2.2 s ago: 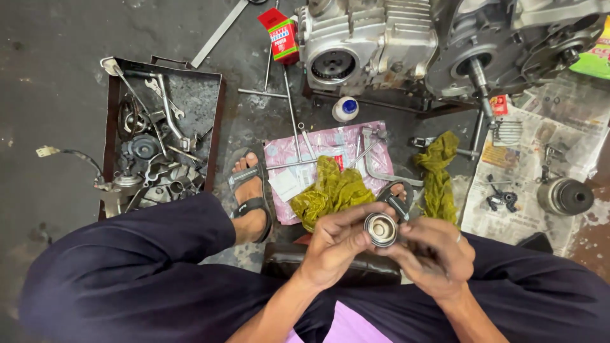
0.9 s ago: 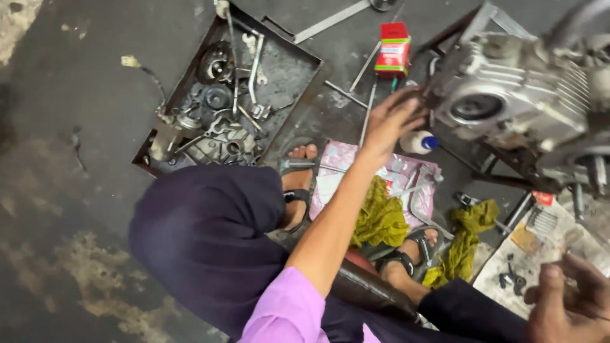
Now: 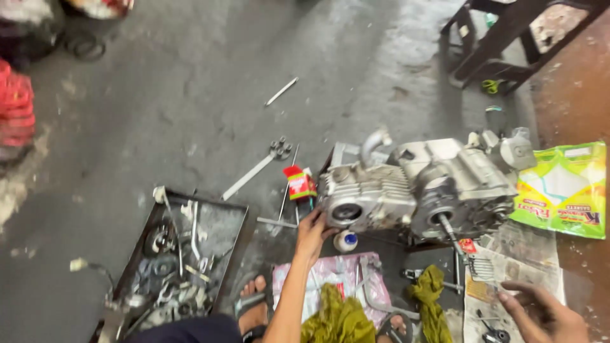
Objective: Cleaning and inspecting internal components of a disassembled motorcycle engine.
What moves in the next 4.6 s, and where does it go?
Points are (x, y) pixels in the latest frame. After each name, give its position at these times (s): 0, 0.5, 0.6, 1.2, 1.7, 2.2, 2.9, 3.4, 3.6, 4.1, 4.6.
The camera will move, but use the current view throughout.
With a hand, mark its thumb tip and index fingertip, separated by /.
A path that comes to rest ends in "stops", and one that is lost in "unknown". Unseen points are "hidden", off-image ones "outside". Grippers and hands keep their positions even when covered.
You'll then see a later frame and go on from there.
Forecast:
left hand: (327, 217)/(327, 205) (321, 218)/(324, 211) (321, 221)/(323, 211) (320, 219)/(326, 213) (318, 215)/(323, 210) (313, 212)/(321, 211) (314, 211)/(320, 209) (315, 213)/(321, 209) (322, 216)/(322, 204) (315, 213)/(321, 205) (314, 213)/(321, 211)
right hand: (504, 298)/(509, 287) (488, 316)/(495, 299) (483, 317)/(490, 302) (491, 318)/(498, 299) (509, 313)/(517, 295) (511, 319)/(515, 302) (519, 317)/(529, 300) stops

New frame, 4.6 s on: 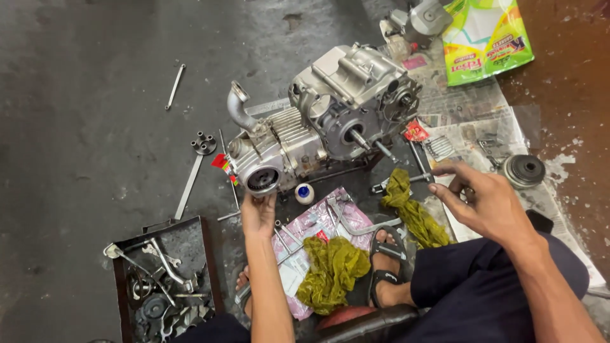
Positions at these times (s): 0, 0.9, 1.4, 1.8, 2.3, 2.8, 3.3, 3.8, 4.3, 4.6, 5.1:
left hand: (250, 190)/(256, 183) (245, 191)/(250, 184) (251, 192)/(255, 185) (250, 193)/(256, 188) (254, 194)/(258, 188) (258, 197)/(245, 187) (254, 193)/(263, 192) (257, 197)/(262, 195) (253, 195)/(259, 188) (250, 198)/(253, 190) (249, 191)/(247, 183)
right hand: (435, 192)/(437, 170) (432, 190)/(433, 167) (432, 194)/(433, 172) (428, 194)/(432, 172) (428, 196)/(433, 175) (422, 200)/(427, 179) (425, 200)/(429, 182) (421, 202)/(423, 181) (415, 202)/(419, 183) (424, 201)/(428, 184) (422, 201)/(424, 182)

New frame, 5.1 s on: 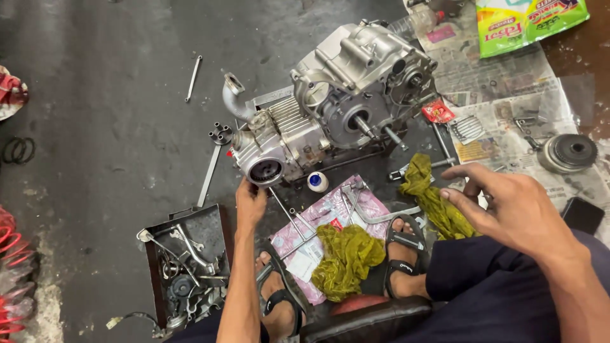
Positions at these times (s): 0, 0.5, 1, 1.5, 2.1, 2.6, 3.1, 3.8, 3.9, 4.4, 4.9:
crumpled yellow-green rag: (346, 260) (346, 260) (346, 265) (327, 222) (304, 224) (295, 225) (296, 224) (327, 250) (339, 263) (307, 247) (338, 242)
left hand: (264, 180)/(263, 172) (272, 173)/(267, 169) (327, 242)/(325, 239) (312, 230)/(310, 221) (285, 239)/(280, 232) (269, 233)/(277, 227) (268, 233)/(275, 226) (314, 241)/(322, 241) (328, 247)/(336, 246) (289, 229)/(285, 226) (331, 238)/(324, 223)
right hand: (442, 197)/(446, 176) (380, 219)/(381, 198) (361, 225)/(374, 217) (322, 240)/(322, 233) (300, 254)/(296, 249) (304, 246)/(308, 217) (307, 246)/(303, 234) (319, 234)/(317, 217) (334, 220)/(323, 210) (325, 244)/(318, 228) (347, 237)/(340, 227)

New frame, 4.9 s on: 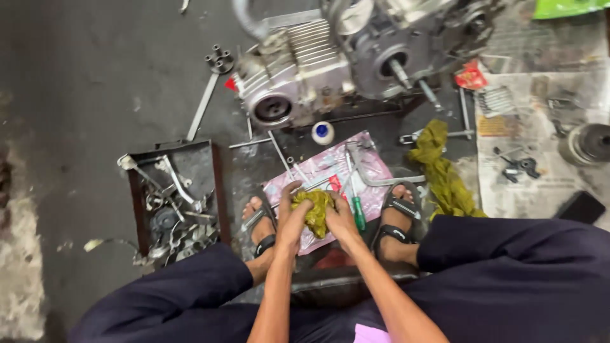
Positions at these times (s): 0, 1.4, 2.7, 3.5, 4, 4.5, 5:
crumpled yellow-green rag: (315, 208) (347, 203) (329, 223) stops
long T-handle socket wrench: outside outside outside outside outside (511, 259) (352, 248)
left hand: (308, 203)/(304, 187) (311, 198)/(307, 196) (315, 215)/(312, 208) (309, 208)/(298, 193) (322, 190)/(324, 187) (362, 224)/(390, 217) (371, 208)/(390, 200)
right hand: (327, 204)/(322, 193) (343, 190)/(348, 184) (466, 287)/(473, 288) (480, 338)/outside unknown

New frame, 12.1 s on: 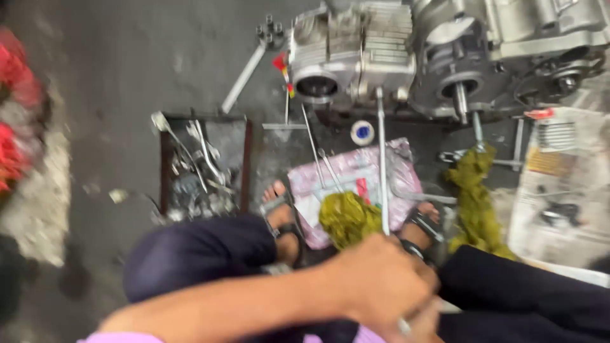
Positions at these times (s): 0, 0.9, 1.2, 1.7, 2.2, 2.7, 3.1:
crumpled yellow-green rag: (349, 218) (352, 235) (354, 249) (351, 261) (387, 246) (370, 258) (350, 251)
long T-handle socket wrench: (383, 176) (379, 195) (387, 182) (373, 206) stops
left hand: (423, 305)/(403, 284) (357, 239)/(352, 236) (354, 235)/(341, 233) (342, 217)/(344, 208) (391, 252)/(372, 221) (367, 233)/(363, 235) (347, 238)/(335, 230)
right hand: outside/(180, 339) (419, 186)/(422, 185) (432, 194)/(438, 181) (354, 230)/(351, 212) (392, 202)/(398, 200) (381, 249)/(385, 245) (389, 242)/(396, 222)

